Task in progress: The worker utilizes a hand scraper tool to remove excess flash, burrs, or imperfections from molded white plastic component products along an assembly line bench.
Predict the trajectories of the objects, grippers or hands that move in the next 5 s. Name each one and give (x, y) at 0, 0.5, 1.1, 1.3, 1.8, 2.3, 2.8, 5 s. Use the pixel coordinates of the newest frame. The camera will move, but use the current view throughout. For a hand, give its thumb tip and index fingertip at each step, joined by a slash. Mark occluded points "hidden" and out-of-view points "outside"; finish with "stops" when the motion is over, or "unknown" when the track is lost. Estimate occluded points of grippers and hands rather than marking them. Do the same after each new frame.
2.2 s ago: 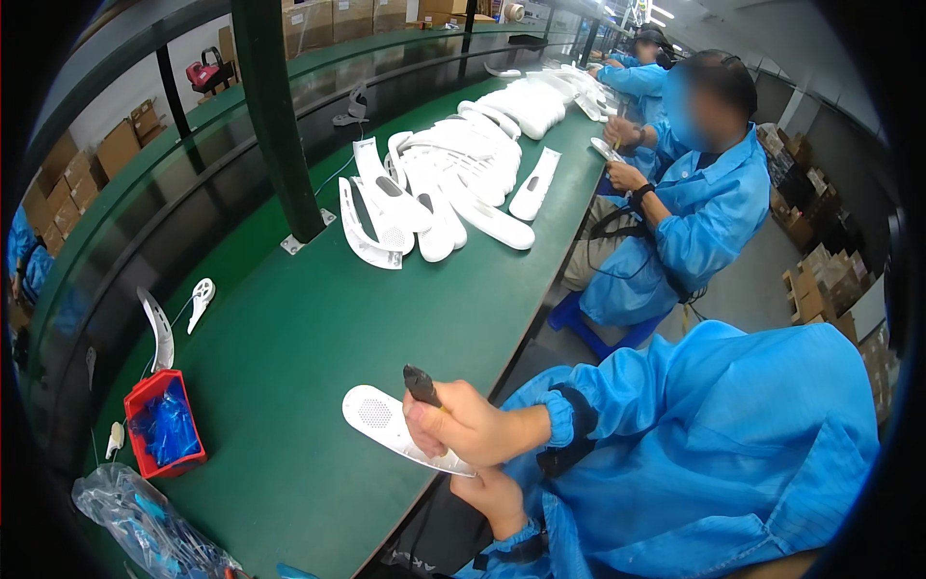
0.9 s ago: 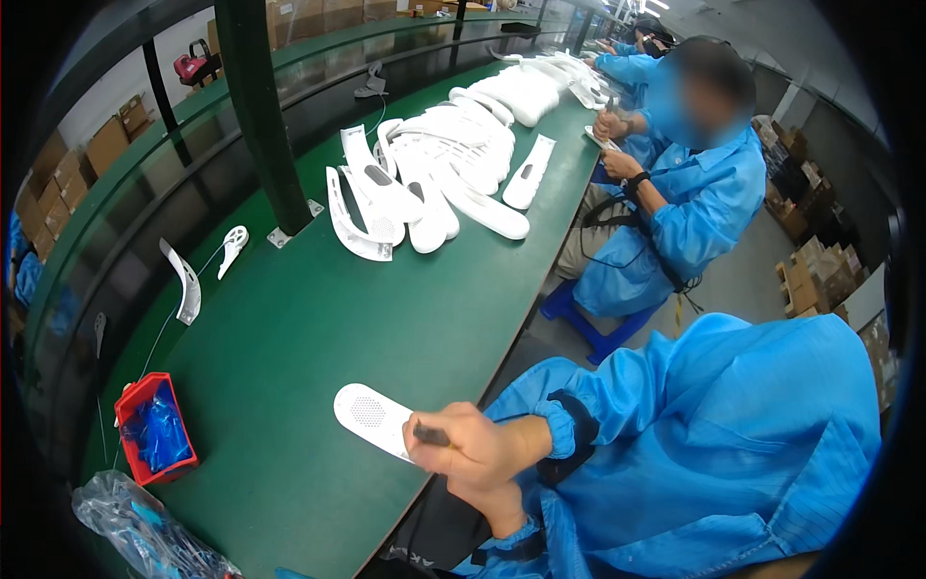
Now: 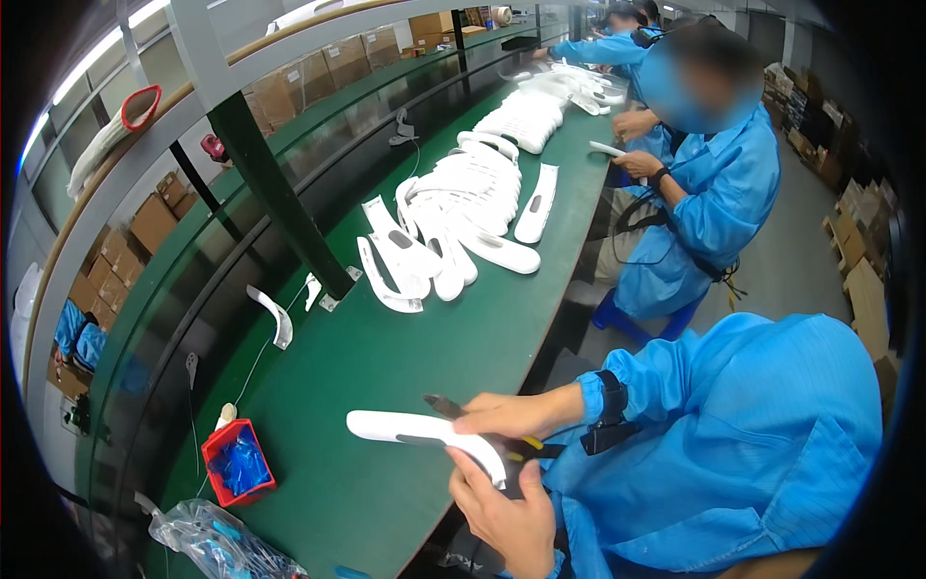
yellow-handled cutting pliers: (460, 414) (403, 390) (320, 285) (389, 256) (410, 310) (524, 427) (435, 405) (410, 419)
curved white plastic shell: (431, 433) (376, 411) (406, 177) stops
curved white plastic shell: (380, 285) (380, 285) (380, 285) (380, 285) (391, 323) (450, 486) (479, 470) (478, 469)
left hand: (527, 458)/(453, 452) (477, 479)/(418, 460) (409, 494)/(395, 483) (410, 491)/(399, 480) (417, 488)/(406, 481) (429, 510)/(455, 466) (461, 494)/(504, 454) (461, 489)/(492, 448)
right hand: (452, 428)/(449, 445) (387, 405)/(403, 429) (338, 301)/(343, 292) (402, 281)/(406, 260) (429, 324)/(430, 316) (515, 448)/(511, 437) (439, 416)/(429, 420) (403, 438)/(394, 431)

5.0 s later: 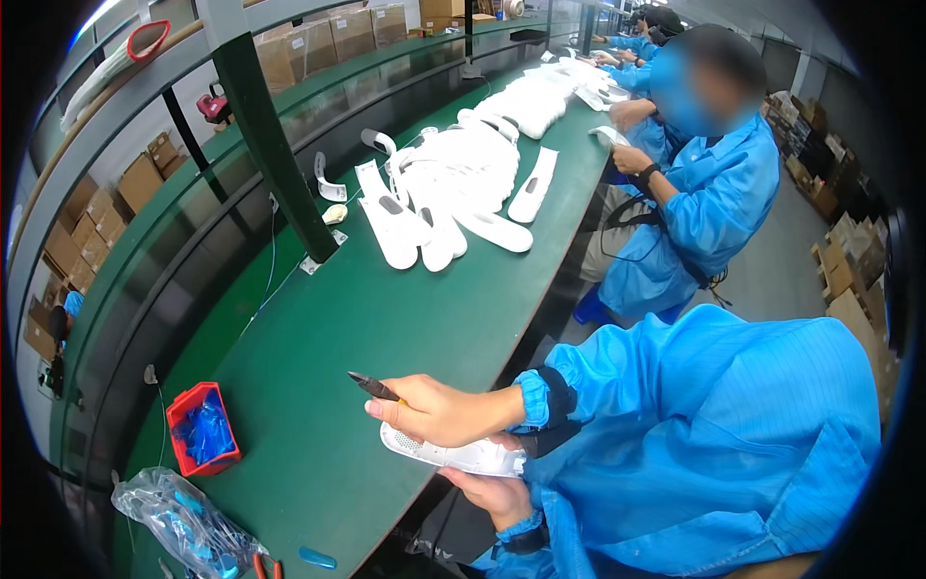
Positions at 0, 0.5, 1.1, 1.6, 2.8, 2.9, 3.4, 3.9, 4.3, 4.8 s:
yellow-handled cutting pliers: (382, 391) (401, 398) (409, 423) (390, 398) (376, 398) (372, 393) (394, 401) (410, 419) (418, 422) (439, 446)
curved white plastic shell: (451, 452) (454, 457) (465, 455) (453, 458) (454, 459) (450, 457) (422, 449) (417, 437) (418, 443) (415, 435)
left hand: (432, 472)/(467, 430) (437, 478)/(451, 436) (447, 477)/(448, 440) (437, 477)/(470, 439) (481, 480)/(471, 453) (482, 469)/(470, 453) (475, 458)/(463, 447) (470, 454)/(470, 446) (469, 458)/(470, 452) (466, 456)/(458, 447)
right hand: (374, 411)/(365, 403) (384, 412)/(393, 418) (387, 443)/(397, 435) (376, 417)/(374, 416) (364, 414)/(375, 431) (360, 405)/(369, 425) (382, 423)/(380, 419) (395, 436)/(403, 440) (403, 439)/(409, 443) (420, 464)/(420, 455)

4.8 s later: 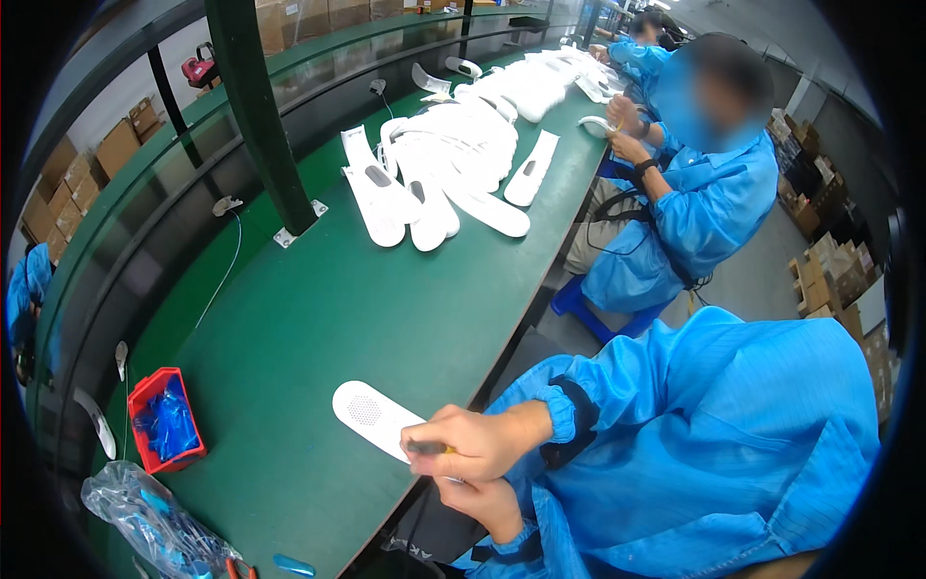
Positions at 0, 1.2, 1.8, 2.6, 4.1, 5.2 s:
yellow-handled cutting pliers: (431, 449) (415, 488) (425, 379) (256, 197) (239, 196) (370, 381)
curved white plastic shell: (398, 431) (399, 427) (405, 414) (225, 224) (301, 152) (301, 152)
curved white plastic shell: (98, 423) (98, 423) (98, 423) (98, 423) (217, 297) (446, 455)
left hand: (455, 455)/(444, 444) (446, 459)/(438, 446) (498, 442)/(417, 433) (352, 472)/(330, 458) (347, 473)/(326, 461) (413, 475)/(464, 431)
right hand: (412, 469)/(408, 457) (396, 494)/(402, 481) (419, 418)/(398, 412) (245, 226)/(267, 243) (228, 224)/(249, 237) (369, 406)/(384, 421)

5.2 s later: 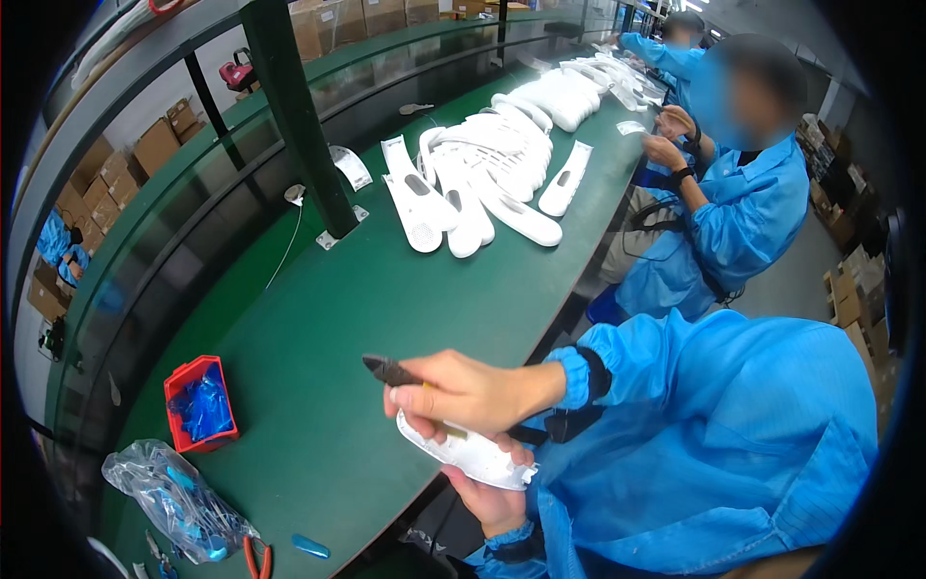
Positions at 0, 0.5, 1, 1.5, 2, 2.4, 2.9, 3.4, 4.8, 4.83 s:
yellow-handled cutting pliers: (399, 376) (386, 411) (411, 410) (418, 400) (415, 428) (415, 376) (426, 382) (437, 391) (423, 408) (424, 408)
curved white plastic shell: (464, 450) (467, 461) (459, 460) (458, 457) (460, 458) (458, 452) (459, 451) (458, 449) (421, 434) (421, 435)
left hand: (434, 469)/(486, 430) (434, 472)/(480, 427) (434, 471)/(470, 428) (438, 472)/(476, 427) (438, 470)/(473, 429) (439, 467)/(467, 423) (440, 469)/(460, 425) (441, 472)/(455, 427) (469, 453)/(474, 441) (469, 453)/(474, 441)
right hand: (396, 399)/(409, 415) (378, 430)/(397, 432) (398, 432)/(409, 435) (403, 421)/(424, 435) (401, 444)/(409, 443) (398, 395)/(411, 410) (410, 395)/(434, 421) (417, 406)/(424, 414) (409, 431)/(399, 418) (408, 431)/(400, 419)

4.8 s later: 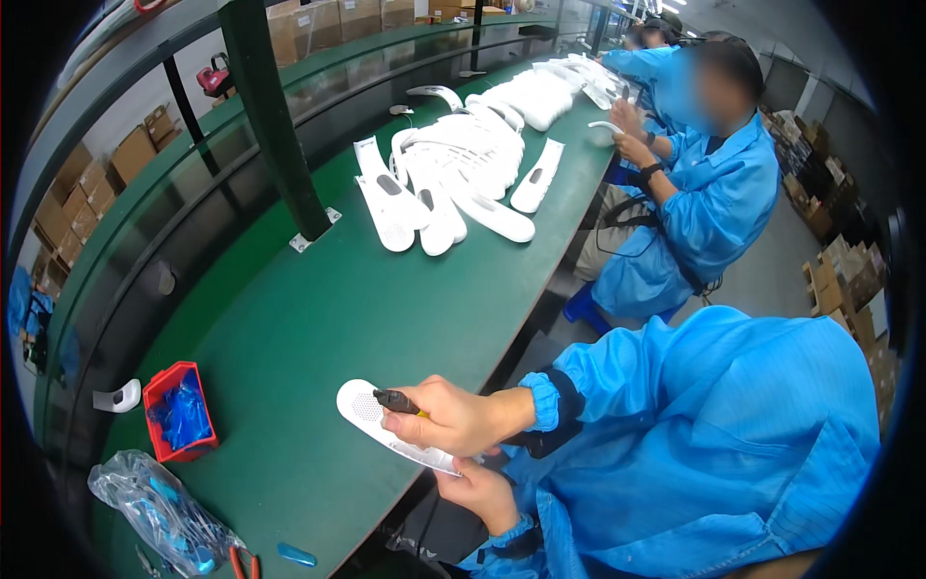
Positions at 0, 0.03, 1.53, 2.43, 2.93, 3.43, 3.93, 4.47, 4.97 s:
yellow-handled cutting pliers: (401, 404) (402, 404) (409, 397) (438, 442) (444, 406) (428, 366) (278, 246) (383, 209) (466, 119)
curved white plastic shell: (401, 431) (401, 433) (397, 434) (393, 426) (407, 435) (421, 366) (250, 263) (253, 185) (253, 185)
curved white plastic shell: (389, 185) (389, 185) (389, 185) (389, 185) (389, 185) (389, 185) (389, 185) (389, 185) (398, 150)
left hand: (451, 450)/(455, 438) (451, 450)/(456, 438) (467, 441)/(465, 429) (470, 441)/(464, 431) (453, 449)/(426, 444) (494, 444)/(443, 422) (364, 463)/(344, 450) (370, 462)/(357, 451) (364, 464)/(349, 453)
right hand: (387, 427)/(377, 415) (387, 427)/(378, 417) (391, 412)/(407, 435) (406, 448)/(422, 456) (439, 450)/(420, 407) (415, 370)/(401, 403) (256, 258)/(274, 286) (396, 237)/(403, 210) (450, 131)/(453, 144)

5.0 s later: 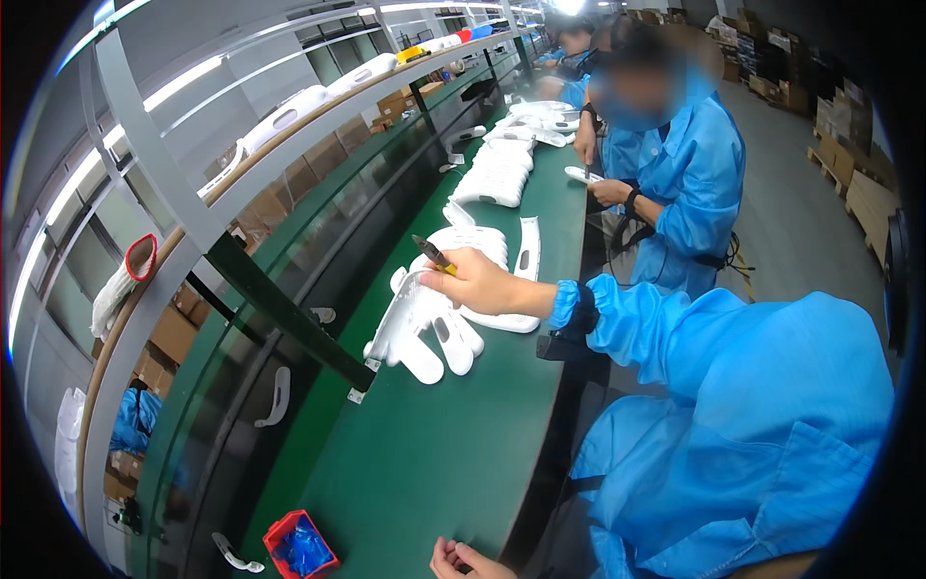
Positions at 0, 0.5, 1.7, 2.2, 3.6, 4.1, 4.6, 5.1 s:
yellow-handled cutting pliers: (438, 259) (425, 468) (453, 493) (449, 472) (436, 458) (465, 489) (502, 518) (471, 483)
curved white plastic shell: (398, 310) (497, 517) (532, 515) (524, 510) (516, 509) (490, 505) stops
left hand: (459, 543)/(446, 538) (478, 546)/(514, 500) (511, 530)/(534, 487) (515, 525)/(532, 486) (567, 507)/(550, 496) (533, 509)/(537, 497) (536, 507)/(534, 499) (537, 498)/(539, 488)
right hand: (430, 278)/(439, 281) (431, 484)/(444, 480) (450, 507)/(465, 505) (449, 494)/(455, 494) (433, 474)/(449, 484) (462, 507)/(464, 504) (492, 523)/(492, 517) (464, 503)/(458, 496)

